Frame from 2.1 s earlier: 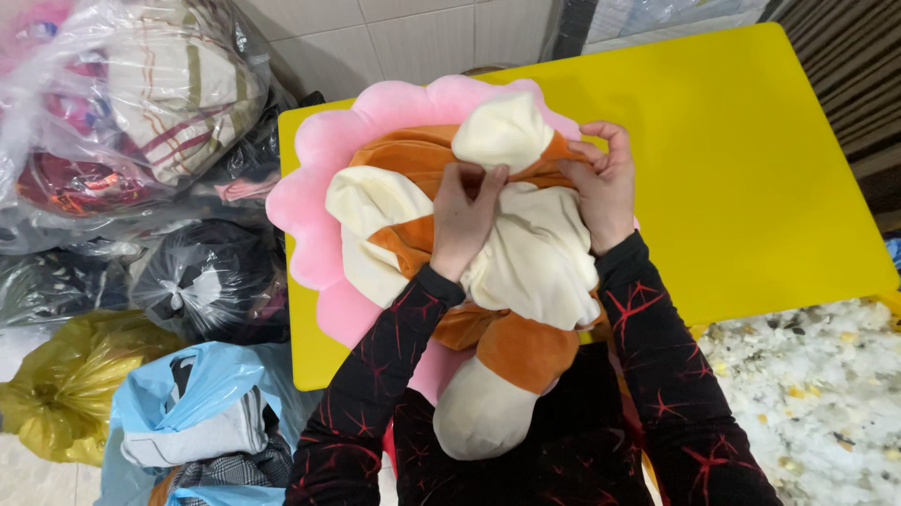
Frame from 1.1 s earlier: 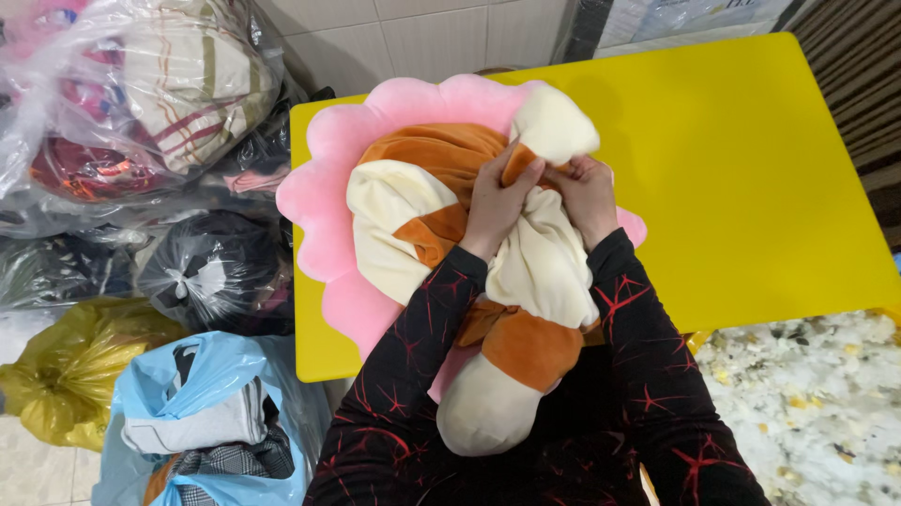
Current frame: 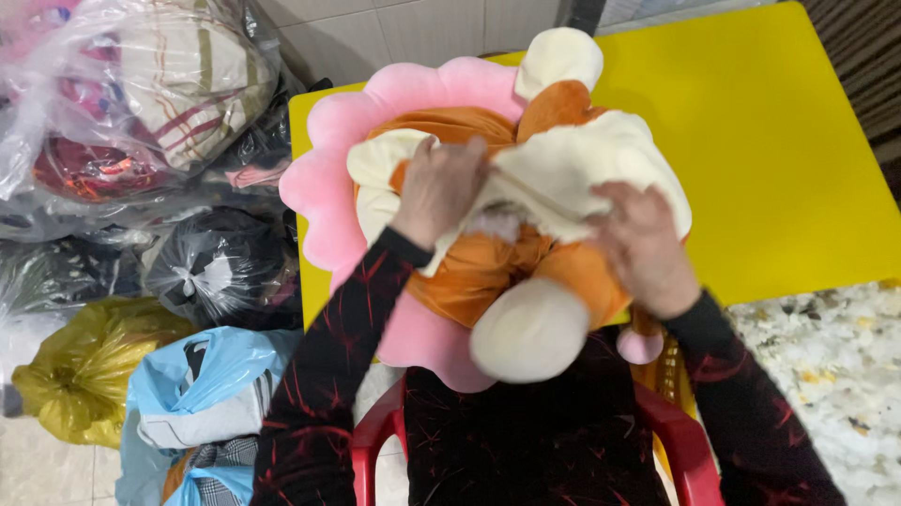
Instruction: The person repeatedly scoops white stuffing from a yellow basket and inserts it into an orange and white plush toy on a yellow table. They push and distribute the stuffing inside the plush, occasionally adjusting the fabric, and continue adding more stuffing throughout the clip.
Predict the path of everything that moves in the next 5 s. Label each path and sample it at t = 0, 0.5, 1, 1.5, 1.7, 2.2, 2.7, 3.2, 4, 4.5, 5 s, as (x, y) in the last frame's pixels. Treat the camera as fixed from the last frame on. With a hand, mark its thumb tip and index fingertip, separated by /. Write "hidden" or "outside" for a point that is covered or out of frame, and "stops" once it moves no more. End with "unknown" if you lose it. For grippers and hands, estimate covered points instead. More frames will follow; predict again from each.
orange and white plush lion with pink mane: (486, 218) (486, 216) (490, 212) (496, 209) (501, 207) (444, 169) (444, 169) (444, 169) (444, 169) (444, 169) (484, 182)
clump of white stuffing: hidden hidden hidden hidden hidden hidden (779, 447) (799, 436) (868, 454) (702, 266) (499, 175)
left hand: (489, 167)/(476, 162) (504, 115)/(477, 100) (499, 106)/(492, 79) (496, 146)/(511, 79) (526, 217)/(541, 130) (802, 434)/(825, 410) (777, 441)/(794, 413) (800, 446)/(796, 409) (848, 451)/(867, 427) (659, 298)/(687, 237) (488, 225)/(494, 164)
right hand: (595, 242)/(586, 227) (517, 348)/(503, 291) (706, 218)/(681, 199) (681, 279)/(716, 268) (724, 308)/(767, 301) (767, 461)/(816, 423) (790, 467)/(798, 457) (852, 453)/(849, 427) outside (696, 336)/(792, 229) (525, 217)/(513, 183)

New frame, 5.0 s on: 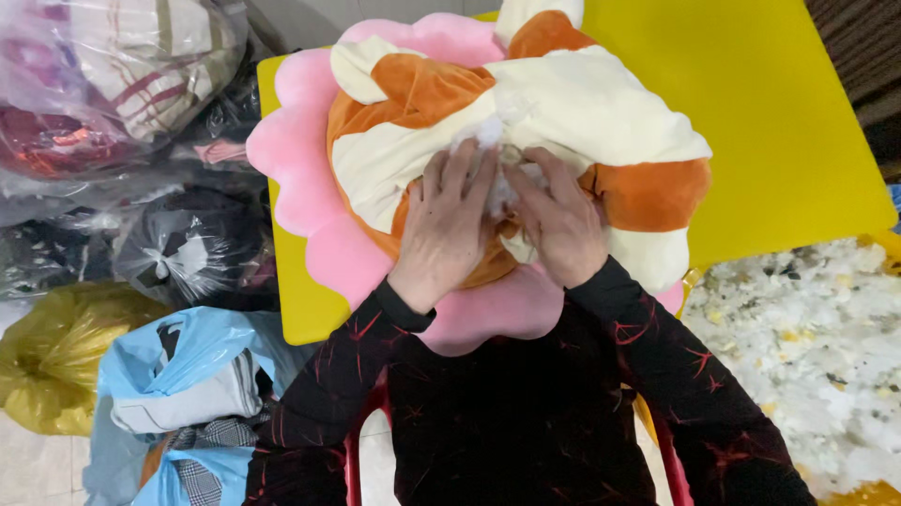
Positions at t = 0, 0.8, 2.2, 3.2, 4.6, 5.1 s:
orange and white plush lion with pink mane: (479, 162) (479, 175) (485, 168) (446, 166) (437, 134) (437, 134)
clump of white stuffing: (493, 162) (493, 149) (512, 160) hidden hidden hidden
clump of white stuffing: hidden hidden hidden hidden (795, 411) (828, 414)
left hand: (482, 217)/(487, 151) (475, 198)/(476, 174) (479, 133)/(484, 99) (539, 231)/(530, 172) (749, 443)/(799, 362) (815, 454)/(826, 386)
right hand: (522, 208)/(508, 171) (523, 201)/(510, 185) (553, 163)/(555, 129) (638, 217)/(670, 156) (789, 414)/(813, 400) (823, 424)/(873, 400)

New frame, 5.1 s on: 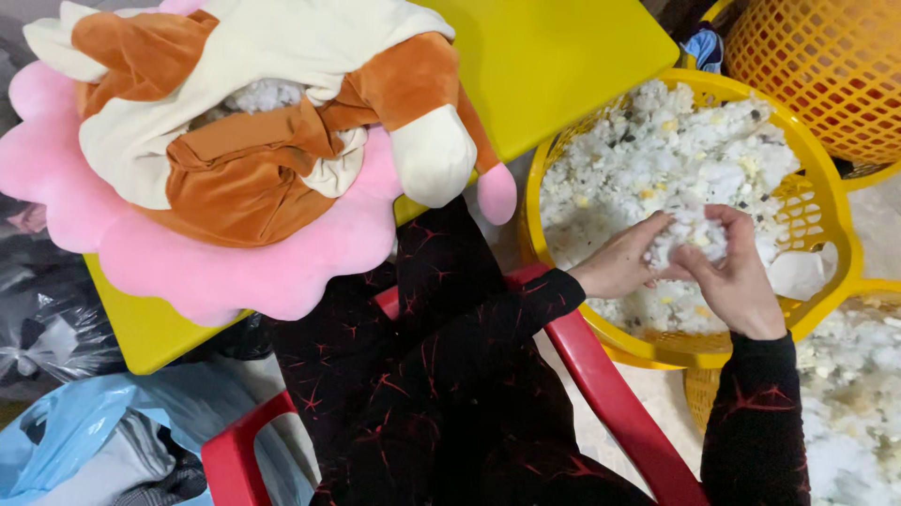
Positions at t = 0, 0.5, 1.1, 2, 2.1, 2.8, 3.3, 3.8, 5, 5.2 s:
orange and white plush lion with pink mane: (246, 134) (246, 134) (271, 145) (288, 135) (290, 140) (293, 138) (300, 158) (304, 154) (314, 174) (309, 166)
clump of white stuffing: (687, 239) (418, 75) (256, 118) (282, 110) (290, 106) (294, 113) hidden hidden hidden hidden
left hand: (686, 276)/(679, 217) (412, 125)/(385, 63) (281, 160)/(221, 100) (272, 135)/(267, 124) (287, 134)/(283, 126) (252, 116)/(212, 79) (260, 155)/(215, 77) (232, 187)/(210, 111) (277, 201)/(252, 159) (282, 179)/(252, 149)
right hand: (683, 249)/(711, 211) (436, 80)/(422, 28) (289, 110)/(278, 90) (299, 109)/(294, 98) (303, 95)/(292, 79) (306, 132)/(296, 60) (353, 142)/(322, 50) (391, 89)/(379, 77) (347, 122)/(353, 109) (368, 152)/(347, 123)

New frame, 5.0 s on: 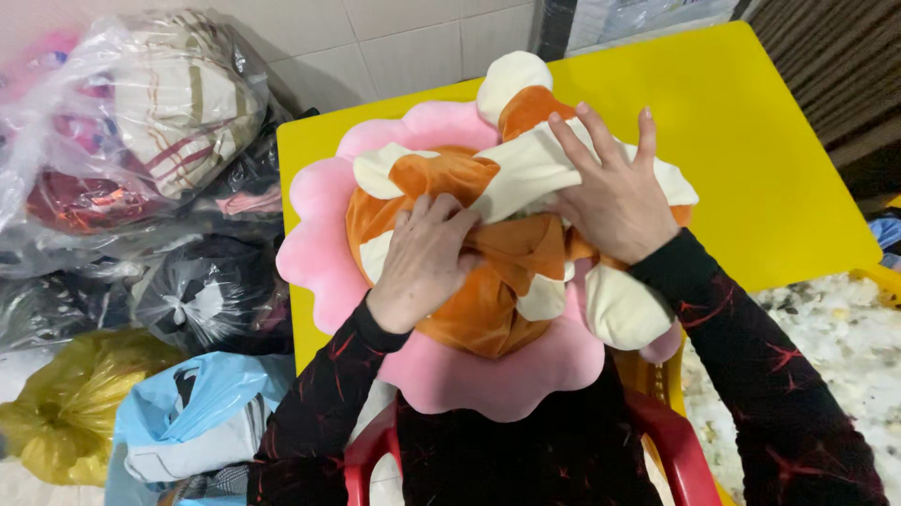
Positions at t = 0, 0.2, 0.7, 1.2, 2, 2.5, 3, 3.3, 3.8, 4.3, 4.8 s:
orange and white plush lion with pink mane: (486, 232) (488, 226) (483, 226) (495, 235) (481, 236) (483, 238) (478, 246) (476, 247) (473, 248) (471, 249) (466, 240)
left hand: (482, 259)/(478, 218) (498, 245)/(482, 211) (504, 154)/(507, 117) (518, 186)/(478, 179) (497, 157)/(477, 161) (506, 163)/(484, 190) (512, 205)/(512, 163) (518, 211)/(507, 162) (526, 218)/(526, 204) (516, 217)/(526, 202) (498, 102)/(512, 107)
right hand: (555, 210)/(564, 201) (571, 245)/(567, 217) (581, 155)/(578, 127) (593, 200)/(634, 141) (580, 188)/(589, 163) (634, 150)/(612, 149) (577, 232)/(600, 163) (585, 202)/(607, 140) (557, 194)/(575, 139) (566, 179)/(559, 154) (610, 80)/(580, 89)

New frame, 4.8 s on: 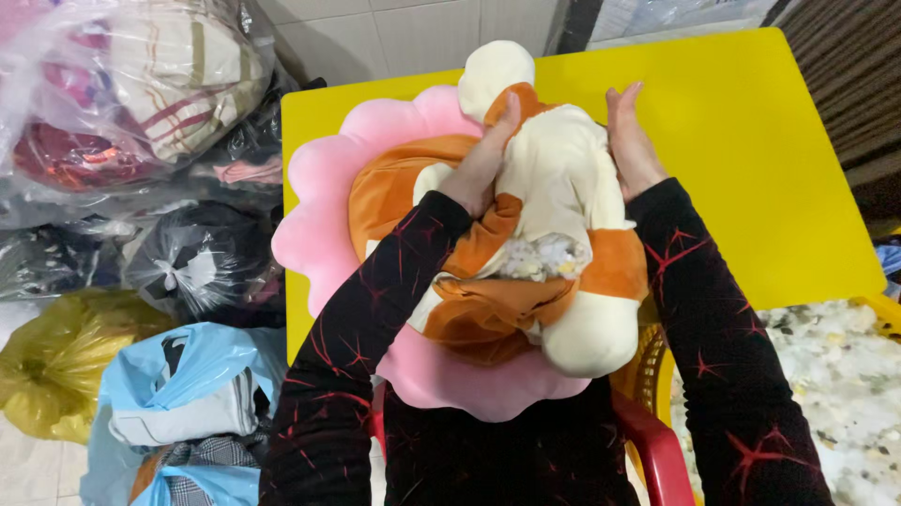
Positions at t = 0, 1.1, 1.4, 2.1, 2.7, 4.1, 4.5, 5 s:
orange and white plush lion with pink mane: (472, 239) (467, 239) (468, 231) (472, 229) (479, 226) (495, 221) (504, 206) (508, 235)
left hand: (518, 104)/(528, 110) (524, 151)/(520, 102) (526, 122)/(518, 96) (481, 292)/(452, 235) (373, 244)/(389, 209) (476, 214)/(482, 173) (483, 194)/(497, 150) (477, 225)/(489, 210)
right hand: (626, 90)/(593, 98) (574, 83)/(575, 64) (537, 120)/(542, 91) (583, 259)/(590, 223) (691, 172)/(703, 165) (625, 178)/(624, 168) (758, 153)/(764, 148) (703, 222)/(699, 203)

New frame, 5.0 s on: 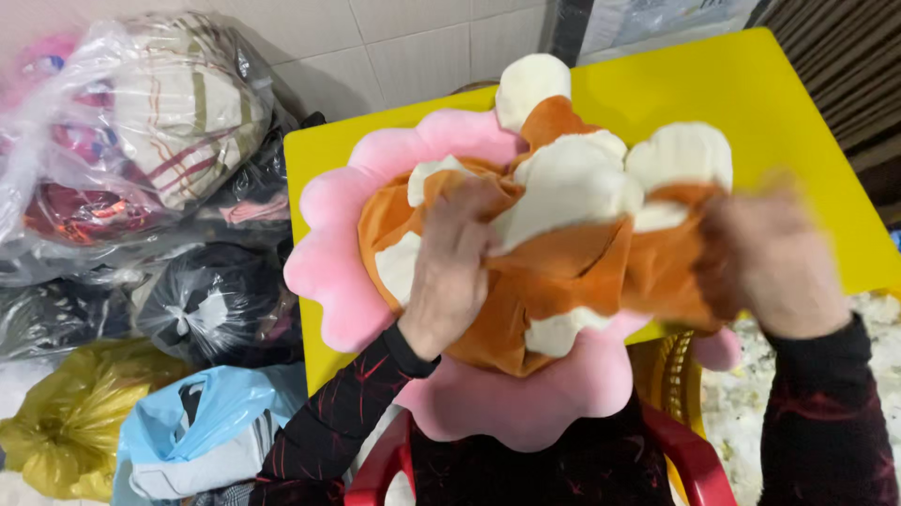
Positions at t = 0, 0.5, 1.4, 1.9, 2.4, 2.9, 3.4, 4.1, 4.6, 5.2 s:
orange and white plush lion with pink mane: (507, 253) (500, 253) (502, 257) (480, 262) stops
left hand: (473, 247)/(484, 232) (493, 266)/(502, 247) (541, 185)/(521, 182) (541, 229)/(519, 209) (537, 194)/(539, 154) (537, 176)/(532, 155) (556, 200)/(527, 132) (539, 212)/(508, 196) (541, 176)/(542, 157) (522, 168)/(526, 139)
right hand: (706, 227)/(700, 208) (628, 266)/(623, 229) (626, 184)/(638, 141) (581, 242)/(610, 146) (585, 154)/(622, 116) (573, 180)/(583, 145) (542, 202)/(554, 144) (565, 204)/(584, 166) (568, 193)/(572, 139) (569, 173)/(555, 149)

